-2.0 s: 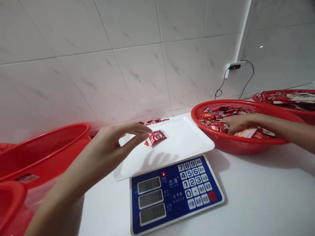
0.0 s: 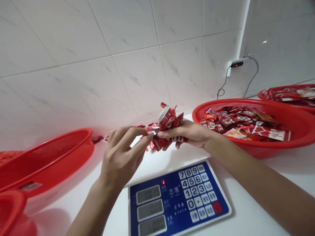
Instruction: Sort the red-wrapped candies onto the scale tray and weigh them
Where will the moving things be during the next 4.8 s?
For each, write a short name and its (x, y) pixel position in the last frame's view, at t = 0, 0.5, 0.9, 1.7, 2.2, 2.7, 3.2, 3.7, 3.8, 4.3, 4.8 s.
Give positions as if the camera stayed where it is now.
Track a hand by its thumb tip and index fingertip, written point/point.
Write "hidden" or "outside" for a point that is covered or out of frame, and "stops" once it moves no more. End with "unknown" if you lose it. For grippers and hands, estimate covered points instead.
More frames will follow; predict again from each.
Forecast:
bunch of red-wrapped candies: (168, 125) (167, 127) (170, 126) (170, 127) (166, 130) (171, 126) (174, 124) (176, 125) (173, 129) (171, 126) (169, 128)
dark red candy packet: (153, 133) (154, 141) (154, 142) (159, 151) stops
red candy packet with pale end: hidden hidden hidden hidden (152, 133) (152, 132) (155, 137) (149, 139) (150, 142) (152, 134) (151, 140)
left hand: (146, 136)/(152, 138) (156, 141)/(156, 148) (157, 142)/(156, 147) (156, 136)/(152, 127) (158, 137)/(149, 134) (156, 134)/(146, 129) (156, 134)/(153, 139) (146, 134)/(145, 136) (148, 135)/(150, 138) (158, 139)/(156, 132) (155, 138)/(150, 144)
right hand: (157, 141)/(156, 138) (161, 145)/(160, 140) (163, 142)/(163, 137) (166, 142)/(164, 132) (153, 147)/(155, 142) (156, 137)/(161, 134) (160, 137)/(171, 133) (159, 131)/(162, 131) (158, 139)/(159, 135) (158, 135)/(165, 133) (156, 140)/(164, 137)

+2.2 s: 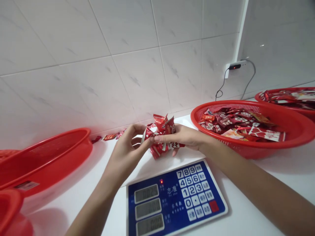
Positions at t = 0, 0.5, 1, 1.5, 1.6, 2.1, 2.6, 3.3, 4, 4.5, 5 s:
bunch of red-wrapped candies: (165, 130) (170, 127) (173, 125) (174, 126) (172, 129) (170, 126) (168, 128) (174, 123) (165, 143) (167, 139) (177, 136)
red candy packet with pale end: (151, 133) (151, 132) (154, 137) (148, 139) (149, 141) (150, 134) (149, 140) (154, 134) hidden hidden hidden
red candy packet with black character: hidden hidden hidden hidden hidden hidden hidden hidden hidden (144, 136) (153, 133)
left hand: (157, 137)/(148, 134) (155, 134)/(145, 129) (155, 134)/(152, 139) (145, 134)/(144, 136) (147, 135)/(149, 138) (157, 139)/(154, 132) (154, 138)/(148, 144) (152, 137)/(147, 143) (157, 134)/(154, 127) (153, 139)/(147, 133) (156, 134)/(150, 131)
right hand: (152, 146)/(154, 142) (155, 137)/(159, 134) (159, 137)/(170, 133) (158, 131)/(160, 131) (156, 139)/(158, 135) (157, 136)/(164, 133) (155, 140)/(163, 137) (163, 132)/(170, 129) (152, 157)/(153, 148) (148, 137)/(147, 133) (158, 138)/(164, 137)

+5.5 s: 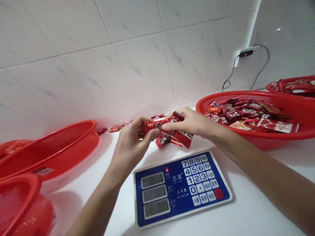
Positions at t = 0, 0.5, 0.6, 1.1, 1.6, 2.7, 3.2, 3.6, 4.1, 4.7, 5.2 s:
bunch of red-wrapped candies: (178, 130) (183, 130) (183, 127) (182, 128) (182, 129) (185, 115) (183, 116) (180, 119) (180, 136) (181, 143) (179, 142)
red candy packet with black character: (155, 126) (156, 124) (158, 123) (156, 126) (158, 128) (150, 132) (147, 144) stops
red 520 candy packet: hidden hidden hidden hidden hidden (179, 108) (176, 107) (173, 111) (160, 120) (150, 123) (155, 128)
left hand: (162, 128)/(156, 126) (152, 126)/(153, 132) (161, 131)/(154, 124) (160, 124)/(156, 131) (160, 127)/(158, 131) (151, 129)/(147, 141) (136, 114)/(133, 122) (144, 119)/(141, 124) (159, 130)/(156, 120) (153, 127)/(151, 134) (155, 125)/(154, 137)
right hand: (159, 131)/(165, 130) (162, 126)/(168, 130) (162, 126)/(170, 127) (162, 131)/(165, 128) (160, 129)/(169, 130) (171, 113)/(176, 116) (170, 111)/(170, 114) (166, 115)/(167, 118) (154, 128)/(156, 127) (152, 126)/(158, 131) (154, 131)/(168, 131)

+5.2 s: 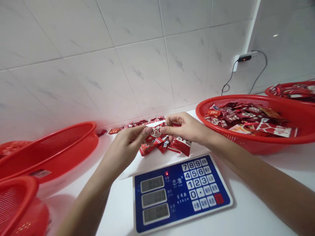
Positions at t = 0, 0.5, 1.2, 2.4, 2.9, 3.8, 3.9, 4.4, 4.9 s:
small orange-red candy packet: hidden hidden hidden hidden (144, 135) (123, 112) (126, 113) (147, 133) (145, 143)
bunch of red-wrapped candies: (180, 145) (188, 121) (186, 122) (193, 122) (195, 120) (191, 126) (191, 126) (190, 126) (193, 122)
slim red candy with white label: hidden (178, 121) (175, 124) (180, 124) (182, 121) (179, 128) (179, 128) (178, 127) (181, 123)
red and white lettered candy packet: (182, 146) (193, 121) (193, 124) (202, 125) (203, 124) (199, 128) (200, 128) (197, 130) (202, 124)
left hand: (156, 128)/(154, 139) (152, 129)/(146, 140) (142, 120)/(144, 125) (148, 133)/(145, 138) (145, 135)/(139, 140) (121, 117)/(118, 122) (126, 119)/(121, 123) (144, 133)/(141, 137) (136, 122)/(135, 126)
right hand: (154, 133)/(168, 134) (177, 111)/(174, 105) (174, 116)/(168, 106) (173, 112)/(166, 107) (174, 111)/(166, 105) (170, 116)/(164, 111) (171, 115)/(164, 110) (170, 118)/(164, 111) (175, 113)/(168, 105)

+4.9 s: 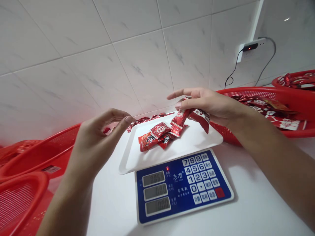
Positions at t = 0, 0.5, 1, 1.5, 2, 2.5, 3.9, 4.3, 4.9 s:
red candy packet with white logo: (176, 130) (176, 130) (176, 130) (176, 130) (176, 130) (181, 127) hidden hidden hidden
bunch of red-wrapped candies: (192, 117) (192, 116) (195, 111) (200, 105) (200, 106) (200, 103) (202, 104) (200, 108) (178, 121)
slim red candy with white label: (180, 119) (181, 118) (185, 113) (190, 107) (192, 106) (193, 103) (190, 107) (189, 110) (165, 120)
red and white lettered candy packet: (201, 119) (201, 119) (204, 112) (209, 105) (209, 106) (208, 103) (211, 103) (209, 107) (186, 122)
handful of red candy packets: hidden hidden hidden (167, 133) (161, 134) (178, 129) hidden hidden hidden
left hand: (134, 118)/(133, 123) (139, 120)/(138, 125) (154, 121)/(151, 119) (180, 137)/(176, 127) (167, 131)/(166, 130) (188, 134)/(180, 126) unknown
right hand: (173, 108)/(166, 100) (173, 108)/(166, 99) (181, 103)/(173, 93) (186, 96)/(178, 88) (186, 95)/(179, 88) (189, 91)/(182, 85) (188, 96)/(183, 87) (186, 95)/(181, 92) (168, 110)/(162, 101)

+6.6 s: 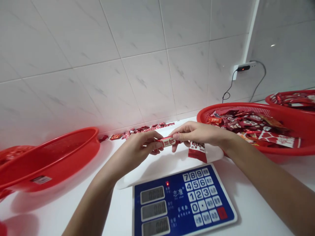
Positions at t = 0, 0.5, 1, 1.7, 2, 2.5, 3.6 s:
slim red candy with white label: (168, 141) (166, 135) (163, 149) stops
red and white lettered candy packet: (197, 151) (194, 147) (187, 136) (164, 136) (163, 138) (161, 129) (164, 146)
left hand: (164, 143)/(164, 146) (164, 141)/(161, 140) (170, 141)/(166, 131) (172, 141)/(165, 140) (164, 142)/(163, 141) (155, 133)/(159, 134) (159, 145)/(161, 146)
right hand: (167, 139)/(172, 150) (172, 141)/(163, 131) (172, 123)/(171, 118) (161, 133)/(161, 131) (163, 135)/(157, 133) (164, 125)/(162, 137) (190, 121)/(185, 114)

